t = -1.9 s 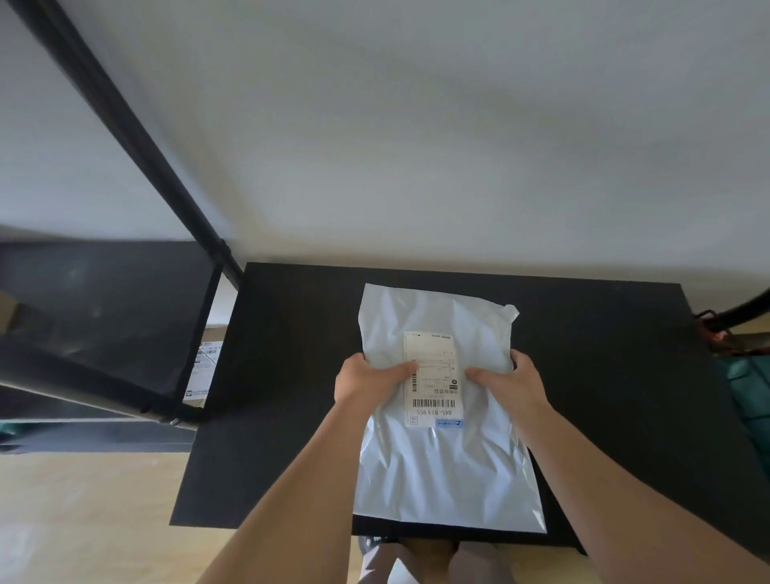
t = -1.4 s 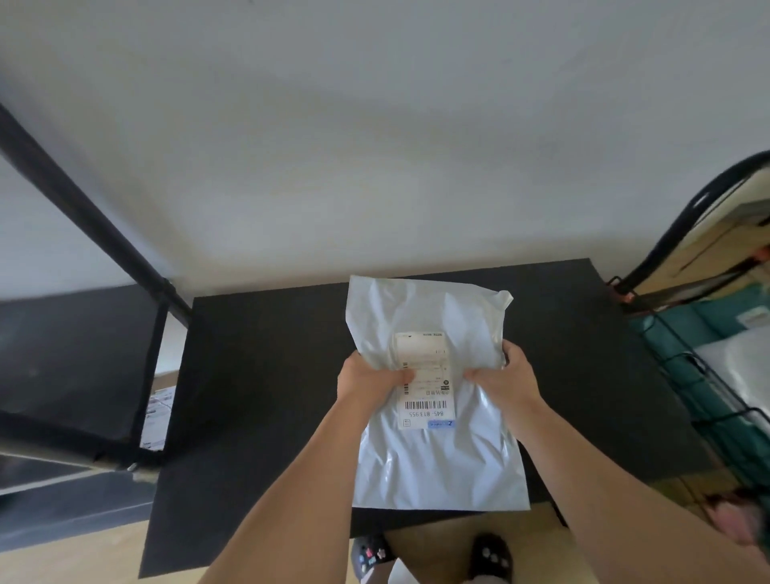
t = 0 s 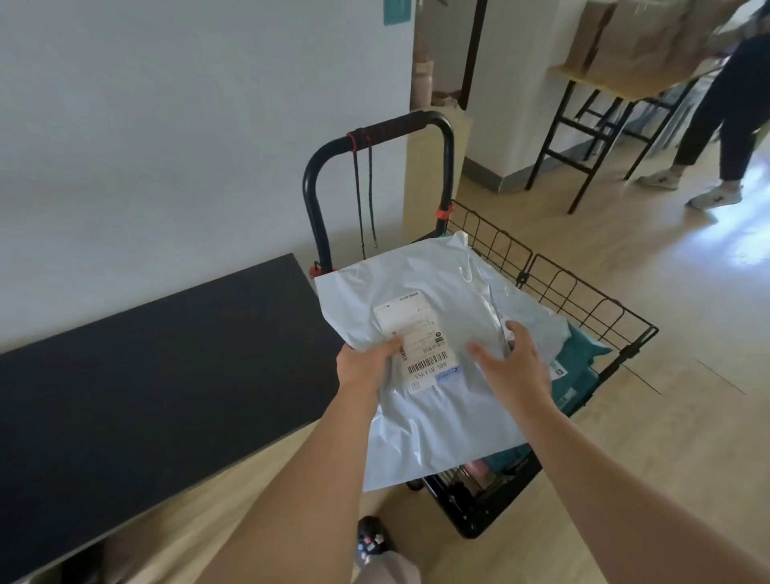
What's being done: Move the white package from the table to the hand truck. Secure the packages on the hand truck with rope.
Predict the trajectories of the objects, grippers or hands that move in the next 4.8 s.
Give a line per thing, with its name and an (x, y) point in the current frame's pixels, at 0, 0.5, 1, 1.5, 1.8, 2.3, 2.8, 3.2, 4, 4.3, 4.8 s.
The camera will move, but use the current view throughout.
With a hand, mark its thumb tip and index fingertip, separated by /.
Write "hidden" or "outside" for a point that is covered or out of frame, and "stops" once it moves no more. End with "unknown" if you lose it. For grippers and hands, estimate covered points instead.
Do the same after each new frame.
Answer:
white plastic mailer package: (425, 361) (464, 325) (465, 340) (432, 333) stops
black and red bungee cord with hooks: (360, 175) (360, 175) (360, 175) (360, 175) (360, 175) (360, 175) (360, 175) (360, 175) (360, 175) (362, 173) (371, 162)
left hand: (403, 342)/(383, 339) (456, 281)/(433, 288) (451, 303)/(443, 302) (476, 311)/(439, 280) (497, 330)/(456, 295) (486, 338)/(456, 300) (497, 333)/(458, 296) (476, 309)/(442, 285) (363, 153)/(352, 142) (355, 148)/(352, 128) (360, 143)/(362, 132)
right hand: (467, 339)/(503, 321) (511, 277)/(530, 269) (530, 275)/(524, 259) (499, 297)/(484, 269) (487, 330)/(467, 289) (485, 337)/(465, 300) (487, 332)/(467, 295) (481, 295)/(468, 282) (385, 146)/(383, 153) (366, 149)/(368, 162) (373, 136)/(383, 143)

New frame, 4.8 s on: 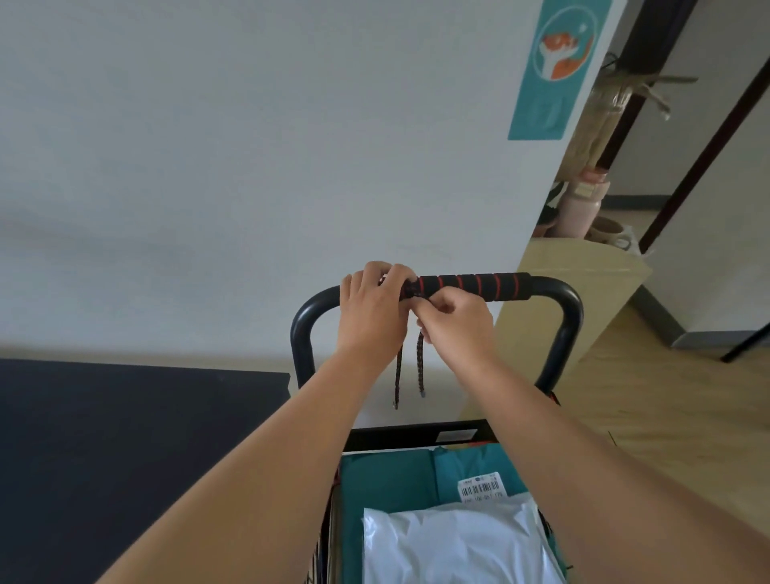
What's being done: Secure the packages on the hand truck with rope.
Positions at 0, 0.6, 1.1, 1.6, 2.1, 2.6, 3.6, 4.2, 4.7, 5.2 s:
black and red bungee cord with hooks: (416, 319) (450, 273) (560, 223) (604, 334) (693, 484) (661, 465) outside outside (713, 576) outside
left hand: (398, 296)/(410, 280) (383, 277)/(399, 284) (556, 285)/(566, 298) (697, 390)/(711, 396) outside outside outside outside outside (716, 581)/(718, 583)
right hand: (413, 300)/(422, 317) (520, 285)/(551, 319) (628, 270)/(635, 229) outside/(746, 256) outside outside outside outside outside (711, 565)/outside

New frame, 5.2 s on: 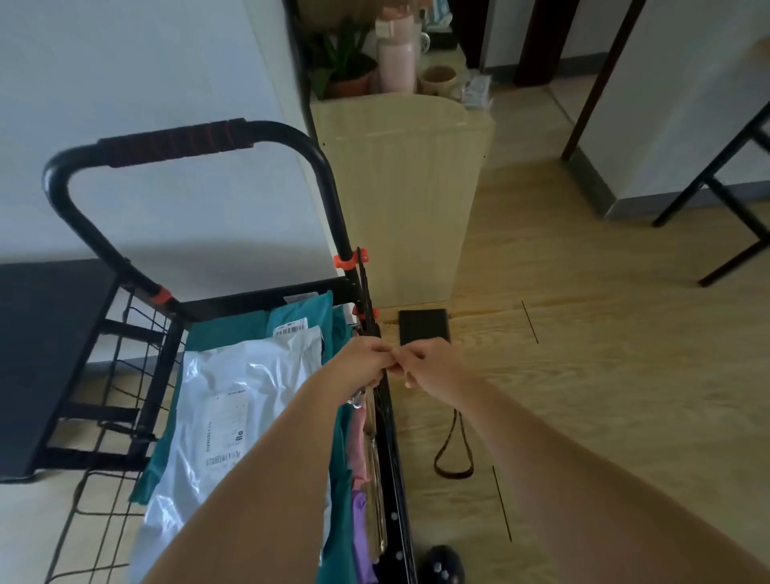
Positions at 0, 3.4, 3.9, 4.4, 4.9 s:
black and red bungee cord with hooks: (455, 440) (402, 409) (394, 406) (386, 404) (339, 378)
left hand: (399, 359)/(403, 361) (363, 404)/(371, 404) unknown
right hand: (391, 347)/(386, 364) (415, 414)/(411, 425) unknown

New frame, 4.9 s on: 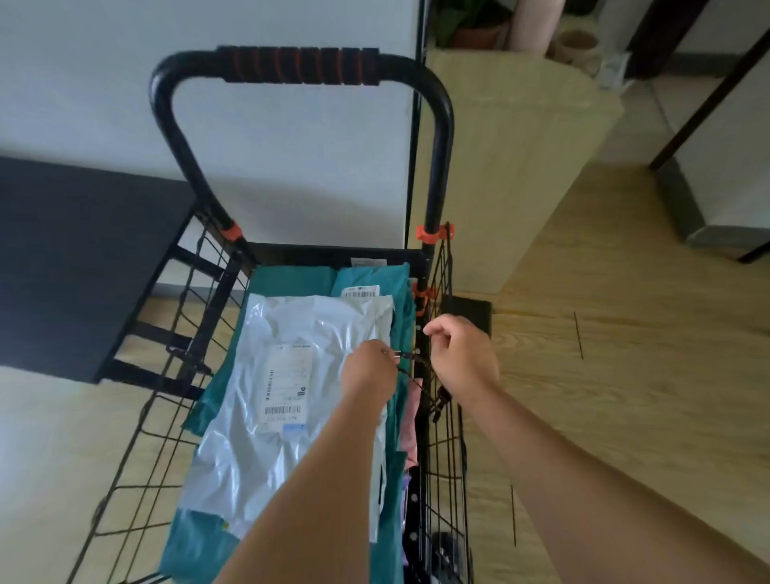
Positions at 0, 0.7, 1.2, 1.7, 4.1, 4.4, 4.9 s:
black and red bungee cord with hooks: (415, 359) (293, 363) (282, 380) (330, 374) (325, 365) (327, 364) (316, 360)
left hand: (379, 357)/(388, 358) (261, 360)/(269, 365) (247, 376)/(251, 380) (234, 381)/(241, 386) (202, 346)/(205, 341) (214, 342)/(218, 340) (183, 332)/(190, 329)
right hand: (440, 331)/(424, 328) (287, 362)/(291, 366) (275, 344)/(280, 366) (251, 357)/(252, 365) (224, 342)/(218, 342) (229, 346)/(224, 342) (225, 342)/(217, 345)

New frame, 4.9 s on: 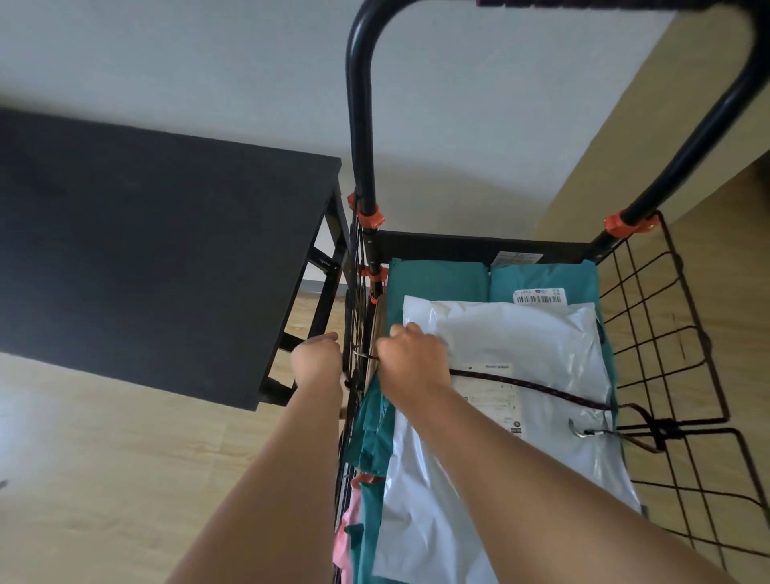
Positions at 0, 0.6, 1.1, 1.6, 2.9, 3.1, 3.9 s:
black and red bungee cord with hooks: (529, 385) (543, 388) (546, 394) (529, 392) (513, 390) (506, 389) (506, 389)
left hand: (330, 339)/(330, 334) (518, 385)/(521, 376) (549, 441)/(532, 413) (518, 463)/(518, 415) (330, 403)/(342, 403) (334, 421)/(341, 426) (354, 412)/(359, 427)
right hand: (398, 356)/(385, 358) (563, 396)/(557, 386) (591, 428)/(588, 429) (570, 403)/(564, 403) (393, 411)/(384, 402) (387, 422)/(381, 412) (352, 416)/(352, 411)

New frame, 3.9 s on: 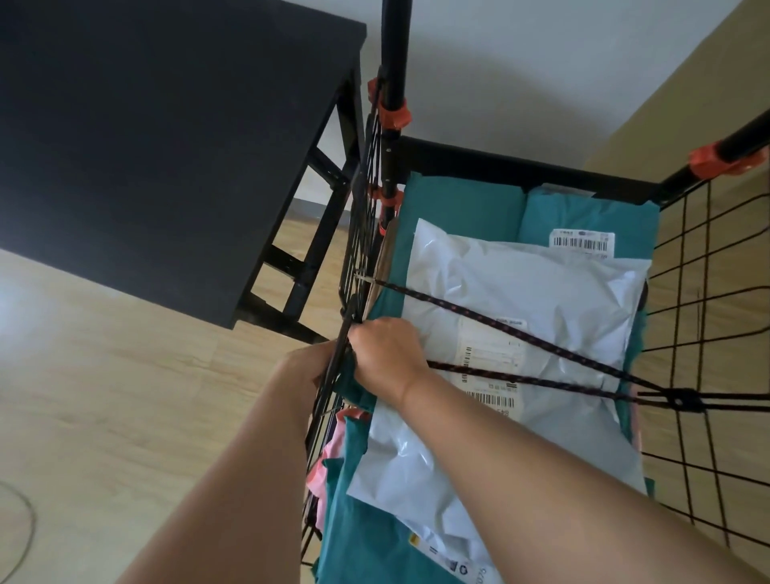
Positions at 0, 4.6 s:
left hand: (349, 345)/(352, 362) (336, 340)/(340, 346)
right hand: (347, 349)/(347, 344) (354, 373)/(352, 374)

